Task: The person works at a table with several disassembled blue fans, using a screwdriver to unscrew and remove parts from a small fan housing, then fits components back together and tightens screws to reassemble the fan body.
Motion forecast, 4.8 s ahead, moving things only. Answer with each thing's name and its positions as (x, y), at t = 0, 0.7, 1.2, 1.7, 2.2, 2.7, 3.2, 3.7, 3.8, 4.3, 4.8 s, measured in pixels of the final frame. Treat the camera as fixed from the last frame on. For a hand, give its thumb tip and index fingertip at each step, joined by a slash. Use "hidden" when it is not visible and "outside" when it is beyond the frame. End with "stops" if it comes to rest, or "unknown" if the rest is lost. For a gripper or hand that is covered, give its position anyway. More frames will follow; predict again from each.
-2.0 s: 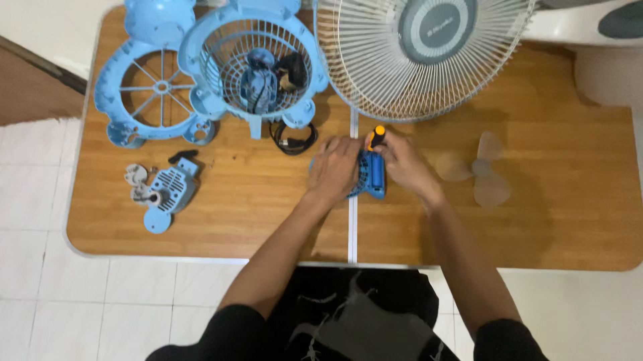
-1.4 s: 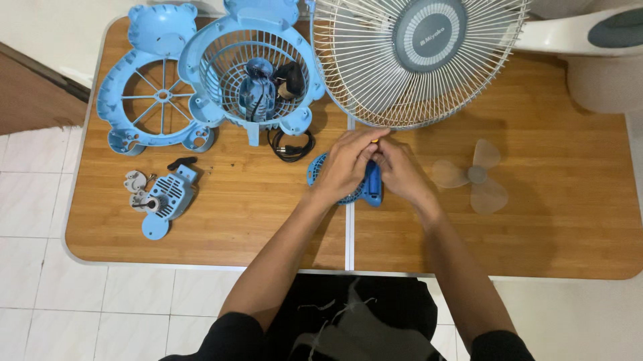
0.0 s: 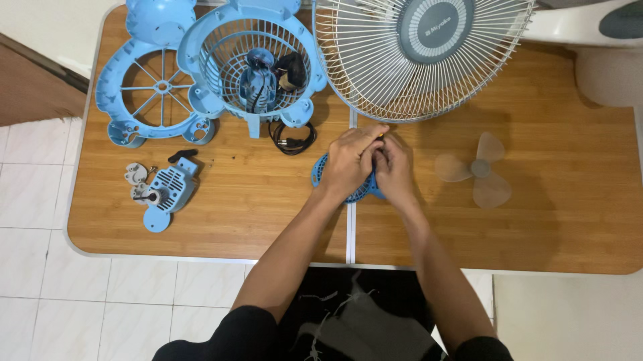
left hand: (377, 143)/(385, 125) (376, 144)/(378, 129) (377, 139)/(393, 121) (384, 147)/(366, 131) (390, 135)/(389, 119) (378, 145)/(382, 130) (387, 142)/(361, 129) (369, 134)/(390, 118) (372, 138)/(383, 122) (388, 141)/(364, 131) (378, 139)/(378, 125)

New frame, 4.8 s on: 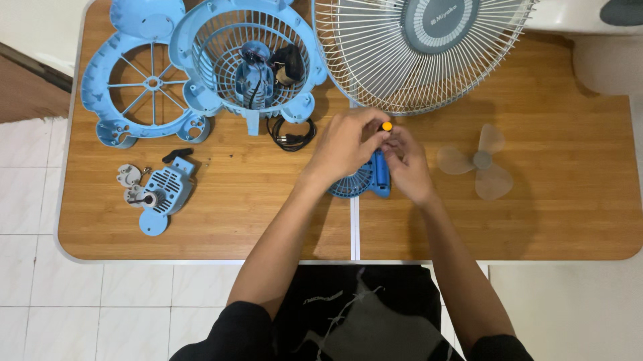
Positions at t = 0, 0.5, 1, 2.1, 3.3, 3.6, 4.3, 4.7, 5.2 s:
orange and black screwdriver: (385, 129) (384, 132) (382, 133) (346, 135) (219, 163) (214, 160) (205, 163) (210, 165) (266, 140)
small dark blue fan body: (362, 178) (362, 178) (362, 178) (362, 178) (362, 178) (362, 178) (362, 178) (362, 178) (348, 172)
left hand: (386, 134)/(386, 121) (394, 140)/(373, 127) (384, 141)/(387, 122) (342, 132)/(335, 124) (210, 161)/(222, 155) (206, 159)/(219, 155) (201, 164)/(212, 156) (213, 162)/(214, 155) (276, 150)/(272, 131)
right hand: (382, 145)/(381, 130) (378, 148)/(382, 134) (381, 157)/(378, 135) (374, 155)/(374, 143) (262, 161)/(261, 161) (244, 163)/(239, 156) (234, 160)/(233, 151) (247, 164)/(245, 153) (325, 153)/(317, 144)

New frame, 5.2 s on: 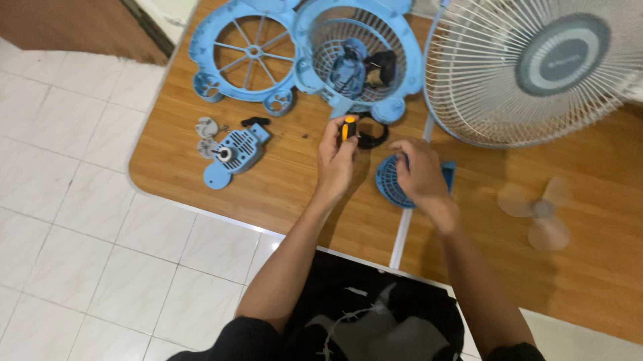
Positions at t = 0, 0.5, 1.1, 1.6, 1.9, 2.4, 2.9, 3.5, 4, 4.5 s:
orange and black screwdriver: (348, 128) (385, 155) (382, 158) (382, 157) (384, 159) (394, 158) (397, 147) (398, 153) (394, 150) hidden
small dark blue fan body: (407, 180) (409, 175) (408, 172) (408, 170) (407, 167) (413, 168) (415, 164) (414, 159) (412, 164) (413, 166)
left hand: (354, 140)/(355, 122) (390, 165)/(391, 143) (385, 169)/(388, 148) (385, 167)/(391, 147) (385, 168)/(393, 150) (392, 168)/(402, 147) (398, 153)/(401, 140) (406, 160)/(395, 148) (403, 156)/(391, 146) (408, 151)/(402, 137)
right hand: (398, 156)/(393, 145) (389, 197)/(392, 168) (389, 192)/(392, 166) (390, 190)/(394, 164) (390, 188)/(395, 158) (388, 183)/(391, 155) (389, 177)/(391, 157) (391, 173)/(390, 152) (389, 173)/(392, 156) (388, 174)/(388, 161)

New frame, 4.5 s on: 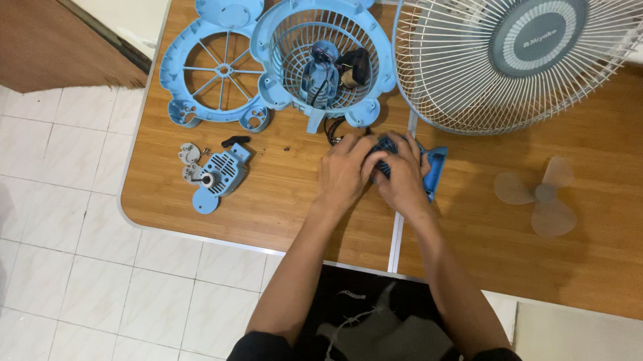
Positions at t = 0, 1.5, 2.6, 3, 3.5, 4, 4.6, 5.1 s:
left hand: (383, 153)/(376, 138) (387, 149)/(356, 148) (378, 151)/(354, 146) (372, 141)/(365, 125) (372, 152)/(364, 143) (381, 144)/(352, 156) (371, 153)/(366, 140) (382, 151)/(375, 130)
right hand: (373, 174)/(371, 162) (366, 162)/(368, 148) (364, 166)/(370, 149) (366, 163)/(369, 149) (373, 162)/(371, 144) (367, 166)/(367, 150) (372, 163)/(373, 144) (369, 160)/(368, 145)

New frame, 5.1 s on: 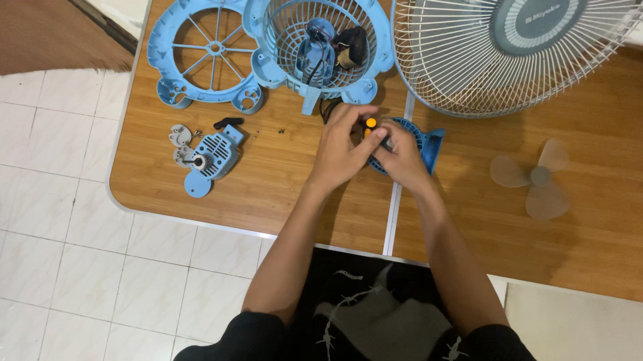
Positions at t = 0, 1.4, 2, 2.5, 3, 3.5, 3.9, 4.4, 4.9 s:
orange and black screwdriver: (370, 126) (368, 129) (377, 124) (383, 117) (315, 123) (291, 129) stops
left hand: (381, 132)/(374, 110) (382, 137)/(361, 124) (360, 151)/(360, 142) (350, 145)/(344, 141) (295, 140)/(297, 132) (269, 136)/(266, 121) (271, 133)/(265, 119) (273, 135)/(262, 112) (273, 143)/(257, 118)
right hand: (367, 143)/(365, 127) (365, 148)/(365, 130) (373, 135)/(367, 127) (379, 129)/(372, 122) (320, 137)/(320, 129) (295, 143)/(297, 136) (297, 144)/(296, 137) stops

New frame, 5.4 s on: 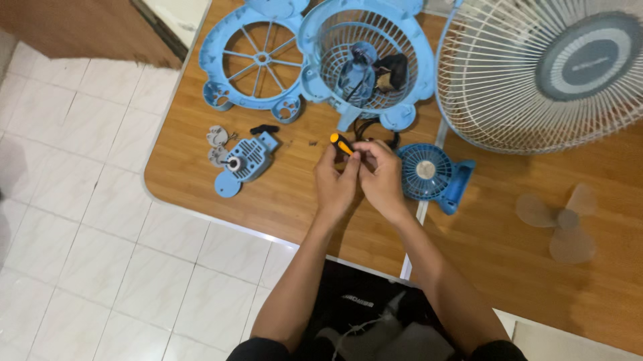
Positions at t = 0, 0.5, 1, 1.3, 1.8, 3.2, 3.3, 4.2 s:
orange and black screwdriver: (343, 145) (354, 145) (372, 156) (384, 152) (403, 147) (411, 156) (412, 156) (405, 155)
small dark blue fan body: (432, 174) (420, 171) (423, 170) (419, 161) (428, 156) (434, 162) (434, 162) (436, 167)
small blue fan grille cover: hidden hidden hidden (405, 165) (421, 151) (424, 162) (425, 162) (419, 163)
left hand: (356, 155)/(351, 145) (364, 155)/(365, 145) (374, 164)/(378, 152) (404, 168)/(400, 146) (427, 159)/(421, 137) (435, 175)/(437, 140) (436, 173)/(438, 139) (427, 166)/(432, 134)
right hand: (355, 158)/(355, 147) (388, 183)/(398, 148) (402, 200)/(403, 142) (403, 197)/(409, 135) (409, 183)/(437, 125) (417, 189)/(440, 136) (418, 189)/(440, 136) (432, 192)/(453, 142)

